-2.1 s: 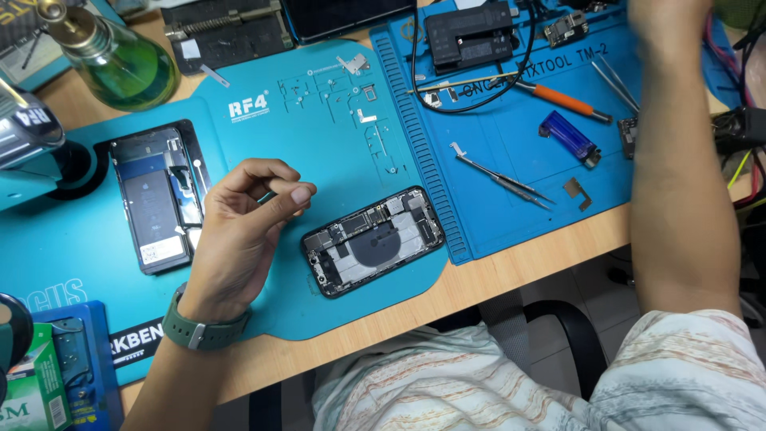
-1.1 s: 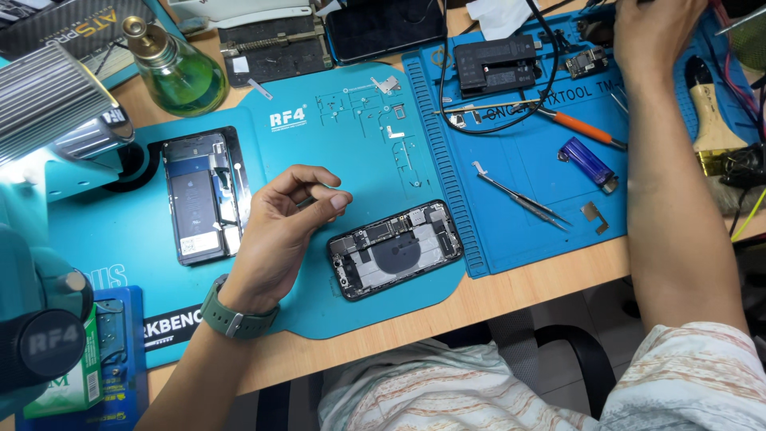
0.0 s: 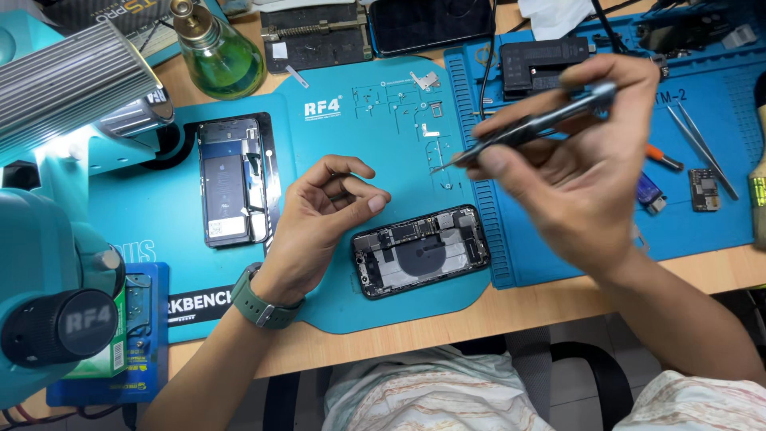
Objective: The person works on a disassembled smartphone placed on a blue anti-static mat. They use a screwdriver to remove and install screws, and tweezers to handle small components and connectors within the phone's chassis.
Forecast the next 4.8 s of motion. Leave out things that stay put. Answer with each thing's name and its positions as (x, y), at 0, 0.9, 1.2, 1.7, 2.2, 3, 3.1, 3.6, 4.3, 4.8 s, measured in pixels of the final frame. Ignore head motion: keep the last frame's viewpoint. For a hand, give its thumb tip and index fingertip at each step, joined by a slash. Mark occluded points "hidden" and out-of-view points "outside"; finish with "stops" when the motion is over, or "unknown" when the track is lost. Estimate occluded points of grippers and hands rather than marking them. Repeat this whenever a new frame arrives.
precision screwdriver with black carbon-pattern grip: (533, 126) (474, 197) (474, 197) (472, 200) (468, 201) (421, 220) (421, 221) (421, 219) (554, 119) (558, 122)
left hand: (380, 201)/(369, 177) (389, 209)/(377, 175) (387, 206)/(377, 174) (389, 208)/(379, 175) (391, 208)/(380, 179) (366, 226)/(400, 191) (364, 226)/(400, 192) (369, 234)/(395, 183) (387, 233)/(399, 186) (376, 212)/(399, 215)
right hand: (494, 149)/(571, 98) (443, 213)/(502, 187) (446, 212)/(502, 188) (447, 212)/(506, 190) (436, 215)/(481, 185) (405, 238)/(414, 198) (406, 238)/(413, 197) (406, 235)/(413, 194) (543, 133)/(546, 109) (543, 131)/(551, 110)

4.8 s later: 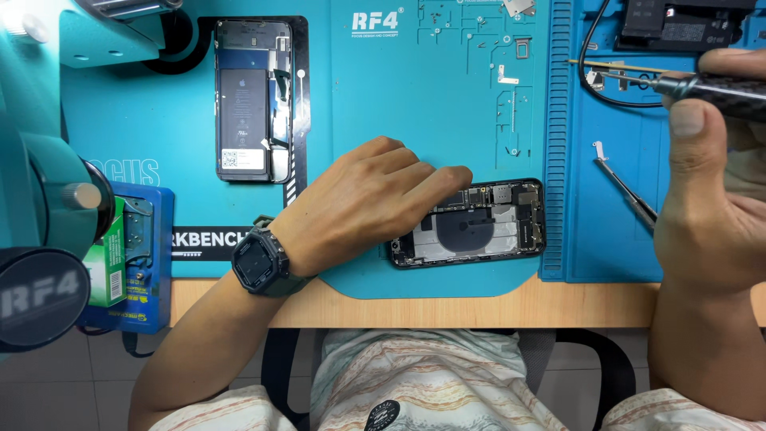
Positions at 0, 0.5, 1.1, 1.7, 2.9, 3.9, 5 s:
precision screwdriver with black carbon-pattern grip: (718, 92) (715, 99) (544, 199) (551, 183) (557, 174) stops
left hand: (424, 171)/(453, 180) (421, 174)/(449, 187) (449, 174)/(399, 129) (449, 178)/(416, 129) (450, 181)/(413, 129) (449, 181)/(405, 135) (443, 176)/(408, 138)
right hand: (690, 101)/(711, 72) (671, 99)/(700, 78) (492, 208)/(585, 174) (504, 194)/(602, 152) (512, 190)/(600, 131) (517, 188)/(608, 129) (516, 190)/(611, 133)

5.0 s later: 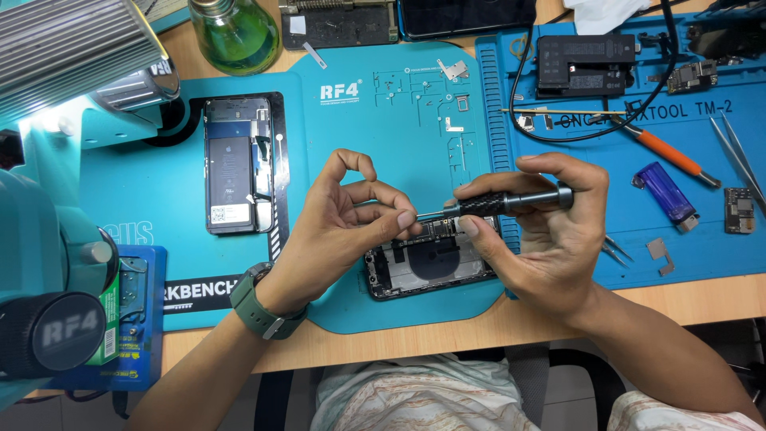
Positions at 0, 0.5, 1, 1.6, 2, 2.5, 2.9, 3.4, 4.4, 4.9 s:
precision screwdriver with black carbon-pattern grip: (497, 205) (497, 209) (499, 210) (502, 209) (500, 211) (493, 216) (478, 217) (451, 217) (440, 223) (432, 225)
left hand: (404, 214)/(372, 185) (403, 213)/(369, 188) (403, 211)/(370, 187) (402, 213)/(369, 186) (403, 211)/(368, 186) (410, 220)/(371, 188) (414, 228)/(390, 194) (381, 237)/(400, 208) (353, 249)/(408, 205) (362, 248)/(403, 195)
right hand: (464, 220)/(525, 169) (462, 226)/(521, 177) (465, 226)/(528, 179) (464, 224)/(531, 177) (463, 226)/(531, 179) (458, 229)/(524, 178) (444, 230)/(500, 184) (420, 231)/(455, 187) (413, 238)/(442, 194) (410, 237)/(428, 198)

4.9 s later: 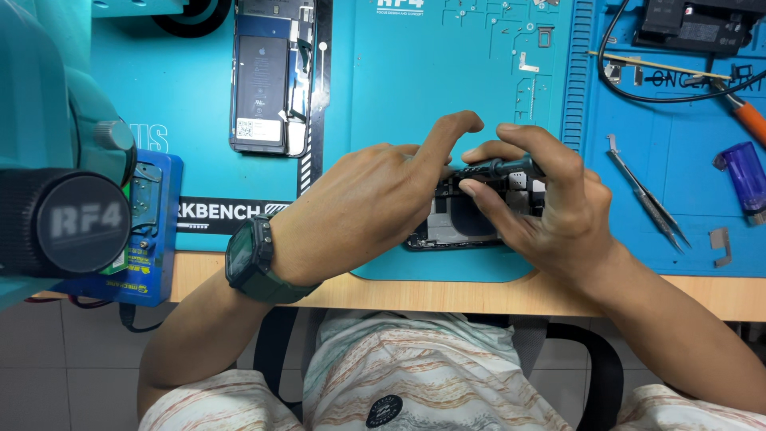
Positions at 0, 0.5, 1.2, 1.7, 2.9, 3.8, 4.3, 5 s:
precision screwdriver with black carbon-pattern grip: (500, 169) (454, 172) (454, 174) hidden (562, 94) (518, 189) (586, 166) (627, 149)
left hand: (410, 185)/(472, 128) (387, 109)/(409, 82) (394, 117)/(416, 100) (402, 117)/(422, 104) (447, 136)/(450, 118) (483, 153)/(482, 132) (483, 181)/(459, 137) (469, 144)/(448, 103)
right hand: (466, 181)/(507, 134) (447, 168)/(484, 171) (446, 181)/(483, 168) (452, 182)/(472, 163) (545, 95)/(540, 90) (497, 145)/(496, 149) (500, 191)/(529, 156) (581, 161)/(722, 129)

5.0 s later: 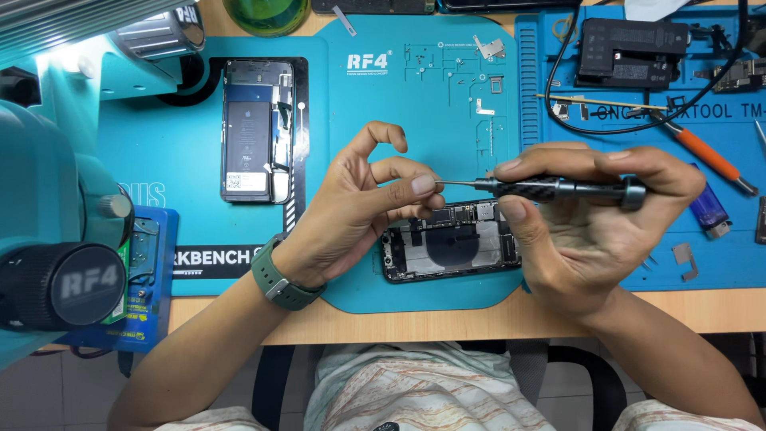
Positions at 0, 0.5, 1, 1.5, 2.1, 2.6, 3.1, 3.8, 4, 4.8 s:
precision screwdriver with black carbon-pattern grip: (545, 188) (531, 190) (468, 214) (458, 217) (448, 221) hidden hidden hidden hidden (678, 104)
left hand: (424, 186)/(405, 150) (426, 183)/(392, 153) (418, 227)/(427, 189) (387, 220)/(429, 197) (386, 224)/(426, 197) (366, 192)/(387, 170) (388, 197)/(399, 180) (395, 195)/(402, 181) (403, 194)/(404, 182) (476, 142)/(499, 116)
right hand: (512, 198)/(610, 170) (491, 195)/(572, 172) (440, 228)/(462, 185) (436, 231)/(448, 194) (429, 237)/(432, 200) (464, 240)/(453, 243) (417, 237)/(446, 228) (424, 243)/(439, 225) (431, 240)/(418, 230) (650, 82)/(744, 50)

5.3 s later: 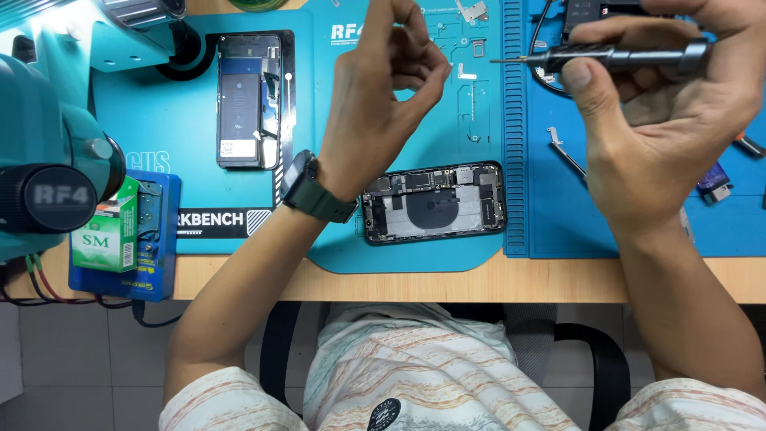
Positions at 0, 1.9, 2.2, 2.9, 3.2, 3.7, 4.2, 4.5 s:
precision screwdriver with black carbon-pattern grip: (604, 57) hidden hidden hidden (560, 323) (528, 287) (521, 240) (503, 239)
small silver metal bracket: (553, 134) (553, 134) (553, 134) (553, 134) (526, 177) (481, 250) (472, 227) hidden
left hand: (450, 66)/(429, 48) (414, 126)/(415, 98) (424, 122)/(418, 102) (533, 121)/(525, 134) (534, 105)/(541, 111) (473, 241)/(463, 253) (458, 221)/(467, 209) (459, 217)/(465, 212)

